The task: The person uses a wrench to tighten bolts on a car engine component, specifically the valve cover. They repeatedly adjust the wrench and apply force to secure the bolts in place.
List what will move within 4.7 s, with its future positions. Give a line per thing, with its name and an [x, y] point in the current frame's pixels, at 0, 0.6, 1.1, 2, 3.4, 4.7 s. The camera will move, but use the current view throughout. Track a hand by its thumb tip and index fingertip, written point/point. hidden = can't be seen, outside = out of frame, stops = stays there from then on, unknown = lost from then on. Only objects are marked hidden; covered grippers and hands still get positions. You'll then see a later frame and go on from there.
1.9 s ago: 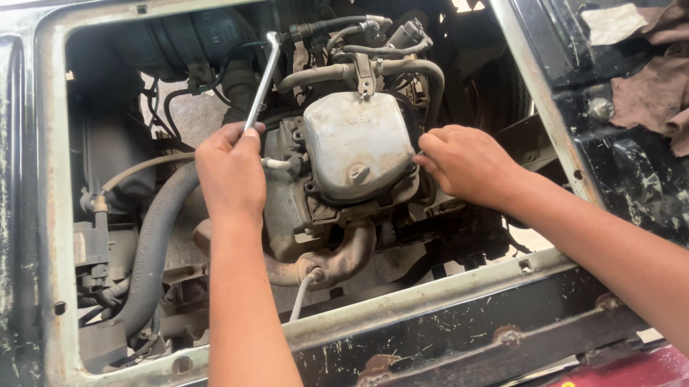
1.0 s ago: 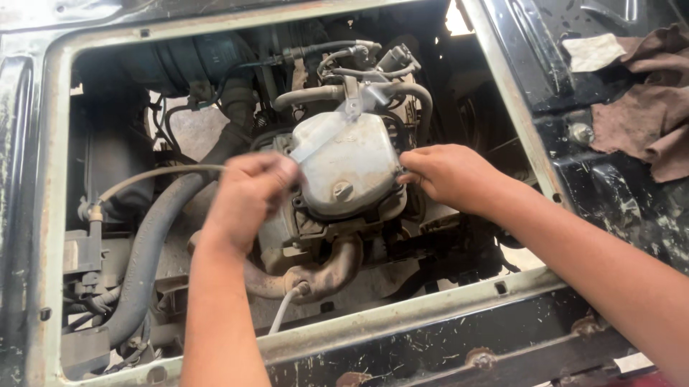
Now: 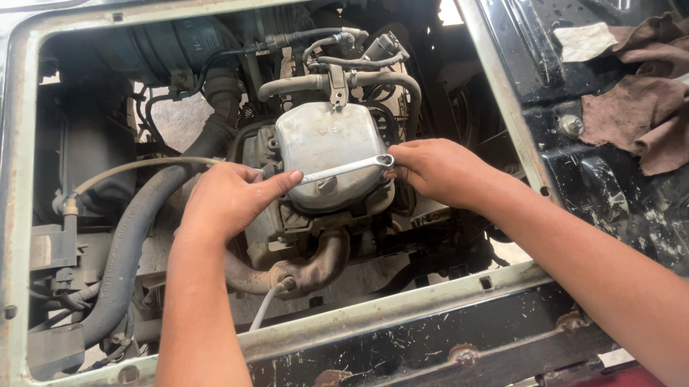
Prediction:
silver ring wrench: [325, 174] [329, 176] [324, 182] hidden [477, 145] [444, 112]
left hand: [296, 183]/[262, 197] [302, 180]/[257, 211] [284, 190]/[275, 212] [452, 221]/[439, 236] [475, 258]/[461, 269] [471, 271]/[462, 271]
right hand: [388, 173]/[398, 168] [394, 153]/[400, 178] [386, 148]/[394, 165] [370, 152]/[379, 170] [388, 184]/[411, 171] [398, 188]/[415, 160]

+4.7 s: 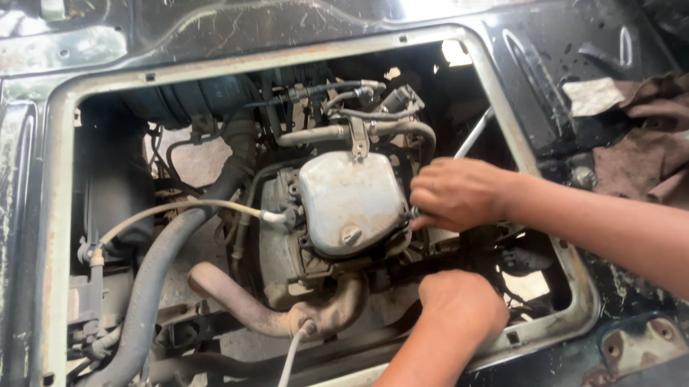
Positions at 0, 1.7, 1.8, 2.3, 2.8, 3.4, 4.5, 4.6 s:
silver ring wrench: [458, 158] [468, 157] [466, 157] [465, 175] [426, 182] [384, 145] [408, 199] [402, 199]
right hand: [415, 229]/[430, 203] [511, 73]/[500, 121] [509, 74]/[497, 121] [494, 93]/[491, 127] [496, 80]/[466, 102] [560, 174]/[555, 190] outside/[576, 351] outside/[575, 354]

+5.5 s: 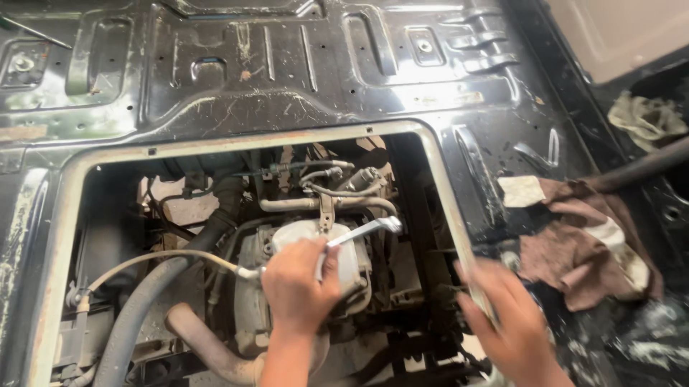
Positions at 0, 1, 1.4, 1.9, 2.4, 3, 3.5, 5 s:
silver ring wrench: [342, 239] [308, 230] [319, 227] [325, 229] [333, 234] [373, 236] [306, 202] [207, 323]
left hand: [335, 245]/[325, 243] [309, 235]/[303, 223] [316, 232]/[309, 221] [320, 232]/[315, 226] [337, 239]/[332, 227] [366, 247]/[348, 237] [297, 226]/[293, 234] [197, 353]/[192, 378]
right hand: [467, 295]/[468, 267] [376, 290]/[370, 281] [376, 268]/[378, 259] [366, 283]/[370, 271] [408, 228]/[408, 227] [439, 202]/[426, 207] [442, 269]/[441, 268] [316, 288]/[334, 303]

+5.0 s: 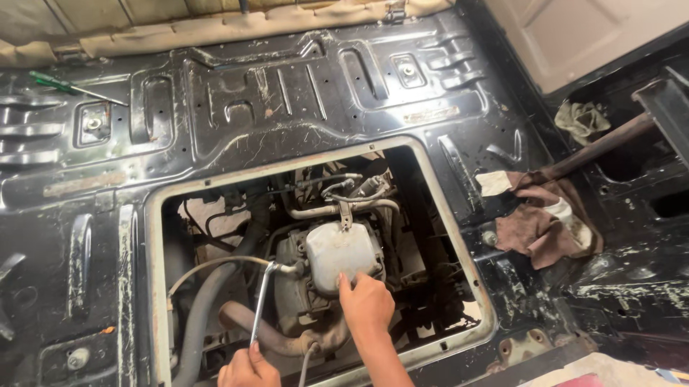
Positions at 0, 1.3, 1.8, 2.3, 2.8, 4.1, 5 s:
silver ring wrench: [258, 312] [282, 213] [291, 218] [295, 219] [304, 226] [311, 233] [310, 224]
left hand: [254, 336]/[253, 354] [272, 242]/[275, 254] [279, 241]/[280, 259] [283, 240]/[281, 259] [290, 243]/[286, 261] [298, 243]/[295, 257] [298, 237]/[296, 252]
right hand: [341, 275]/[356, 287] [349, 272]/[359, 263] [353, 286]/[358, 274] [348, 283]/[355, 275] [333, 291]/[337, 293] [339, 296]/[343, 287] [378, 237]/[390, 245]

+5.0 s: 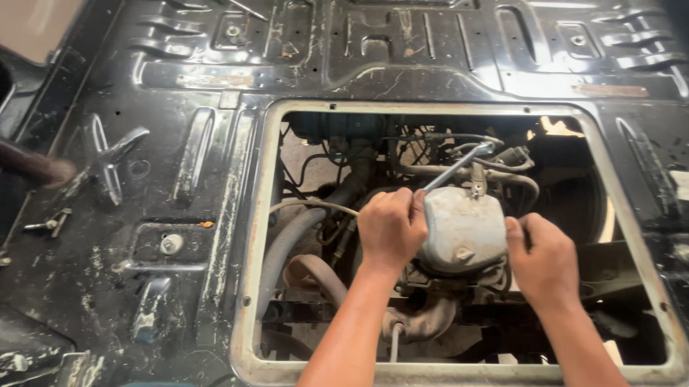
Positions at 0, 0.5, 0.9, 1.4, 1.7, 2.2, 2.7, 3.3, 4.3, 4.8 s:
silver ring wrench: [439, 180] [446, 186] [442, 187] [447, 191] [451, 192] [469, 218] [516, 231] [548, 230] [520, 213] [506, 205]
left hand: [421, 192]/[411, 209] [428, 197]/[416, 215] [424, 198]/[413, 215] [427, 201]/[416, 220] [431, 203]/[421, 221] [442, 214]/[427, 233] [413, 197]/[414, 198] [399, 202]/[400, 196] [405, 205]/[408, 197] [406, 206]/[409, 196]
right hand: [511, 221]/[521, 237] [508, 223]/[520, 222] [509, 223]/[512, 231] [508, 225]/[511, 228] [508, 225]/[509, 221] [614, 221]/[612, 214] [504, 231]/[514, 225] [548, 233]/[550, 229] [564, 123]/[551, 131] [512, 207]/[515, 205]

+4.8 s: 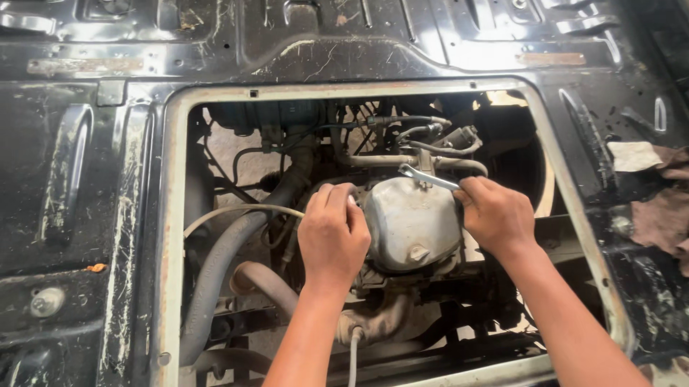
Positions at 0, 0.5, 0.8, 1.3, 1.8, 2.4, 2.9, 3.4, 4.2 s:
silver ring wrench: [454, 187] [450, 181] [447, 182] [507, 172] [501, 155] [501, 165] [499, 163] [495, 159] [483, 151]
grey hose with metal bracket: [424, 162] [424, 162] [424, 162] [424, 162] [425, 163] [411, 161] [391, 165] [383, 162] [394, 158]
left hand: [350, 202]/[352, 190] [349, 200]/[351, 190] [321, 190]/[324, 180] [285, 183]/[288, 173] [364, 176]/[371, 156] [362, 164]/[361, 154] [332, 174]/[335, 168] [326, 166]/[331, 164] [336, 159]/[337, 155]
right hand: [461, 188]/[463, 186] [453, 185]/[464, 190] [450, 186]/[461, 194] [508, 180]/[498, 183] [503, 162]/[505, 159] [501, 167]/[506, 163] [503, 169]/[508, 162] [500, 164]/[502, 159] [491, 158]/[491, 151]

